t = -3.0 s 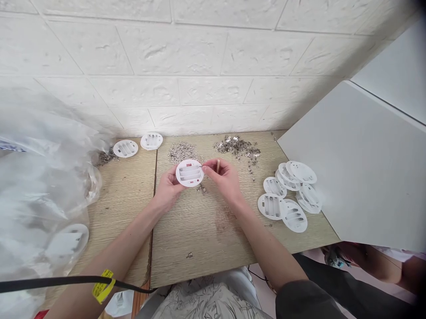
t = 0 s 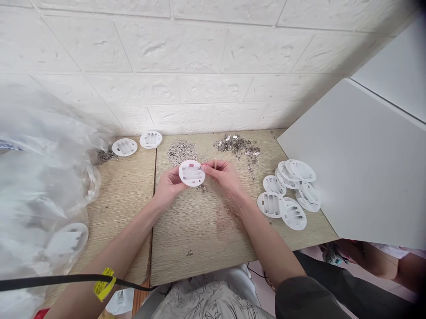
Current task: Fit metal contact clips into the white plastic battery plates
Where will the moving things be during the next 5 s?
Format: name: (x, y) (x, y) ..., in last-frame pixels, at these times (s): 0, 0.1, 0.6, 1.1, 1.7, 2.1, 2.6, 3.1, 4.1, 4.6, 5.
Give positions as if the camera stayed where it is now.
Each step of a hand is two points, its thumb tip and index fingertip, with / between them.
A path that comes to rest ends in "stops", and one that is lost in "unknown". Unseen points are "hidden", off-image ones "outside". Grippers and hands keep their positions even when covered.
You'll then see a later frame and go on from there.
white round plastic battery plate: (192, 173) (190, 171) (184, 166) (184, 166) (186, 169) (185, 168) (188, 172) (191, 174) (192, 172) (190, 172) (188, 171)
thin metal-tipped stick tool: (215, 165) (215, 164) (202, 170) (207, 168) (203, 170) (205, 169) (202, 171) stops
left hand: (197, 185)/(195, 167) (195, 183)/(193, 166) (192, 176)/(187, 162) (186, 176)/(188, 162) (187, 178)/(190, 164) (187, 177)/(190, 164) (192, 183)/(193, 167) (195, 186)/(195, 169) (196, 182)/(195, 165) stops
right hand: (201, 166)/(202, 169) (204, 163)/(204, 170) (196, 179)/(196, 181) (202, 168)/(198, 169) (201, 170)/(197, 172) stops

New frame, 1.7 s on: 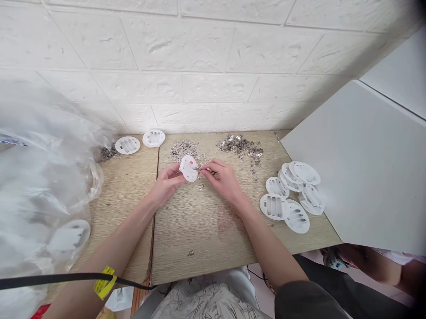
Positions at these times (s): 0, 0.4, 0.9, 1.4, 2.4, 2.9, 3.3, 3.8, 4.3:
left hand: (190, 178)/(193, 163) (190, 177)/(193, 163) (194, 183)/(196, 167) (197, 186)/(198, 169) (198, 182)/(198, 165) (198, 181)/(198, 165) (197, 181)/(198, 165) (199, 184)/(201, 168) (197, 181)/(194, 162)

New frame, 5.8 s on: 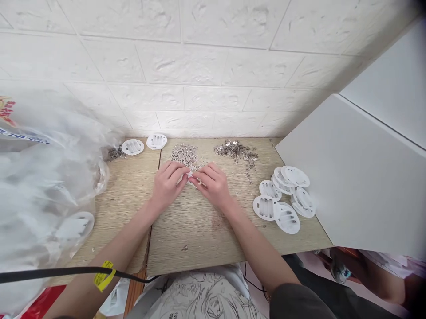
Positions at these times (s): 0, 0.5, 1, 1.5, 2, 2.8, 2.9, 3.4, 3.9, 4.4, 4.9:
white round plastic battery plate: (192, 177) (171, 215) (170, 226) (175, 230) (188, 190) (187, 180) (190, 183) (185, 179) (187, 180) (186, 185) (187, 184)
left hand: (186, 175)/(191, 173) (172, 202)/(177, 205) (168, 212)/(176, 215) (169, 216)/(174, 216) (184, 179)/(187, 179) (180, 175)/(183, 174) (183, 178)/(184, 178) (181, 176)/(186, 170) (186, 173)/(187, 164) (188, 176)/(191, 171) (188, 176)/(190, 173)
right hand: (191, 179)/(192, 179) (197, 172)/(200, 179) (196, 172)/(199, 179) (197, 172)/(198, 178) (237, 158)/(235, 157) (232, 157)/(226, 155) (223, 158)/(218, 156) (191, 169)/(186, 167) (193, 171)/(188, 168) (192, 174)/(189, 174) (193, 175)/(190, 175)

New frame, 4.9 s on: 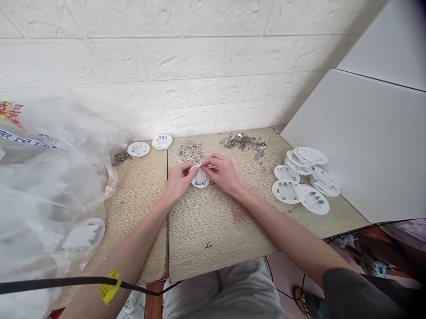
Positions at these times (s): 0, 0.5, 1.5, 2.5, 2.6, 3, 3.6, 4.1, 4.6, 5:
white round plastic battery plate: (200, 176) (198, 177) (200, 178) (206, 166) (204, 165) (199, 166) (201, 169) (200, 168) stops
thin metal-tipped stick tool: hidden (213, 168) (215, 166) (223, 156) (223, 156) (222, 158) (221, 162) (221, 165) (214, 157) (217, 155)
left hand: (200, 167)/(201, 167) (203, 168)/(201, 168) (204, 170)/(202, 167) (203, 165)/(204, 155) (198, 160)/(203, 155) (194, 156)/(200, 159) (198, 159)/(203, 160) (196, 158)/(201, 161) (193, 156)/(200, 159) (191, 155)/(198, 158)
right hand: (204, 167)/(201, 168) (203, 169)/(202, 170) (203, 168)/(202, 166) (209, 157)/(209, 158) (209, 155)/(209, 158) (203, 163)/(208, 163) (207, 166)/(205, 166) (214, 151)/(213, 155) (204, 159)/(205, 161) (205, 157)/(207, 158)

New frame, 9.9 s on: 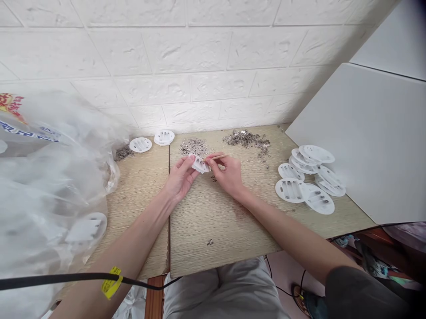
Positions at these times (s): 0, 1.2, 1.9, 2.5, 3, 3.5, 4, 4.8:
white round plastic battery plate: (200, 164) (200, 168) (200, 173) (203, 185) (203, 186) (209, 163) (200, 160) (200, 160)
thin metal-tipped stick tool: (216, 158) (220, 161) (218, 174) (215, 166) (213, 167) (228, 155) (221, 164) (224, 152)
left hand: (195, 155)/(195, 157) (200, 162)/(198, 159) (200, 167)/(202, 162) (202, 177)/(202, 178) (205, 179)/(203, 179) (201, 161)/(201, 151) (192, 152)/(199, 153) (192, 153)/(199, 153)
right hand: (207, 159)/(204, 161) (207, 160)/(206, 161) (207, 164)/(204, 165) (207, 177)/(204, 180) (207, 177)/(205, 180) (208, 157)/(208, 159) (224, 142)/(214, 159) (212, 152)/(213, 154)

